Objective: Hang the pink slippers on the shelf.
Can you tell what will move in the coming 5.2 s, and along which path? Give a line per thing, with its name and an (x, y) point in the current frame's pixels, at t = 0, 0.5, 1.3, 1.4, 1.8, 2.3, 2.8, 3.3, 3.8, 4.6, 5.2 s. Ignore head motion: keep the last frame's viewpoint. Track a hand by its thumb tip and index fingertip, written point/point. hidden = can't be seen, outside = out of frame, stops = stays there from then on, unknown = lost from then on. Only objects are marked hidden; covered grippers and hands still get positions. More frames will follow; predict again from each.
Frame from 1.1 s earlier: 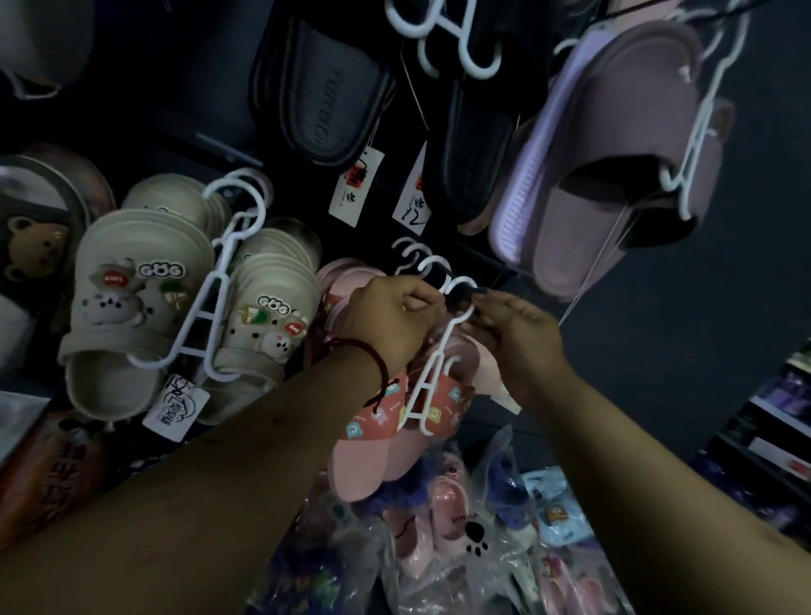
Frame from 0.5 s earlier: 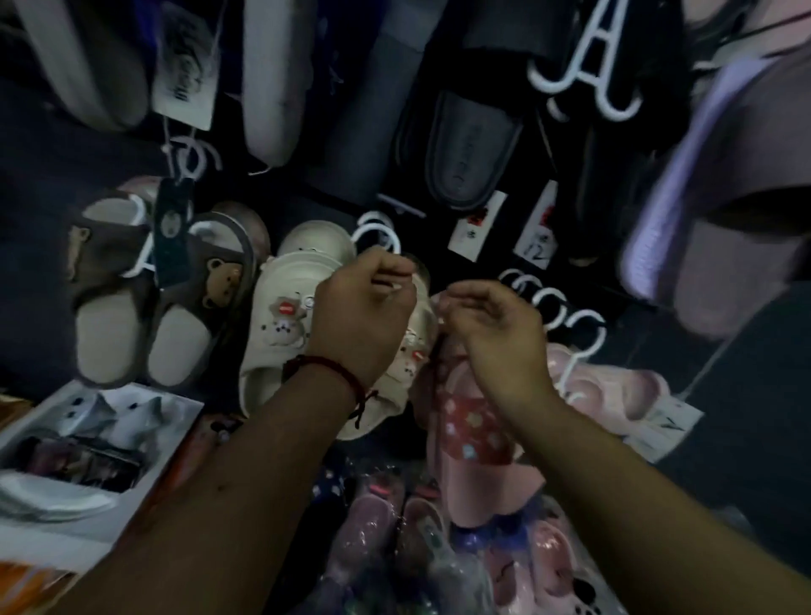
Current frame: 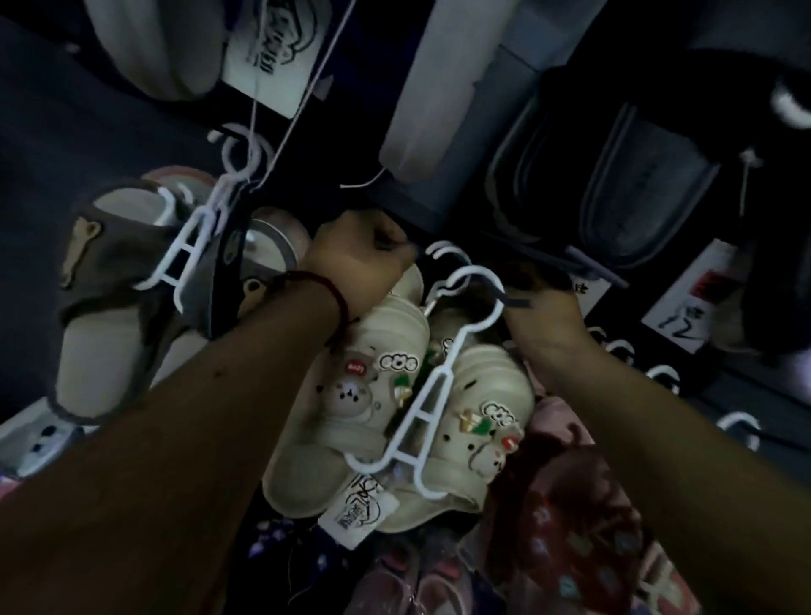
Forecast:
cream clogs with charms on white hanger: (408, 412) (408, 412) (411, 420) (408, 421) (404, 438) (412, 420) (413, 397) stops
black slippers on white hanger: (697, 165) (697, 165) (697, 165) (697, 165) (697, 165) (697, 165) (714, 157) (668, 169) (718, 161) (806, 139) outside
left hand: (418, 248)/(409, 248) (419, 286)/(396, 272) (402, 295)/(383, 289) (410, 337)/(382, 300) (403, 359)/(380, 311) (423, 311)/(425, 256) outside outside outside outside unknown
right hand: (483, 281)/(483, 270) (493, 286)/(484, 290) (506, 308)/(497, 302) (503, 325)/(492, 321) (491, 358)/(482, 354) (545, 329)/(545, 307) outside outside outside outside unknown

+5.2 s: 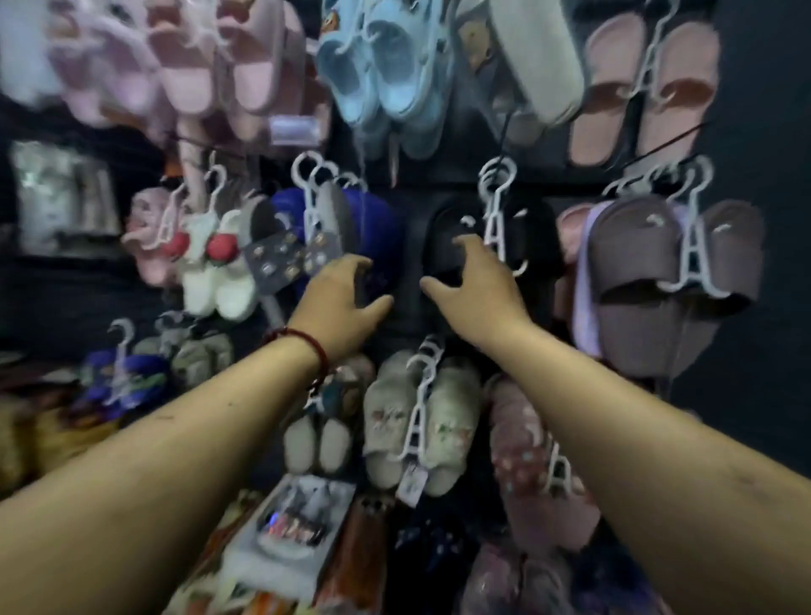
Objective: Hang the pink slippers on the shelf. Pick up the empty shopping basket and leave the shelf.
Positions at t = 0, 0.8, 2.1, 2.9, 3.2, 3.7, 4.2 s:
right hand: (421, 280)/(453, 243) outside outside outside outside outside outside

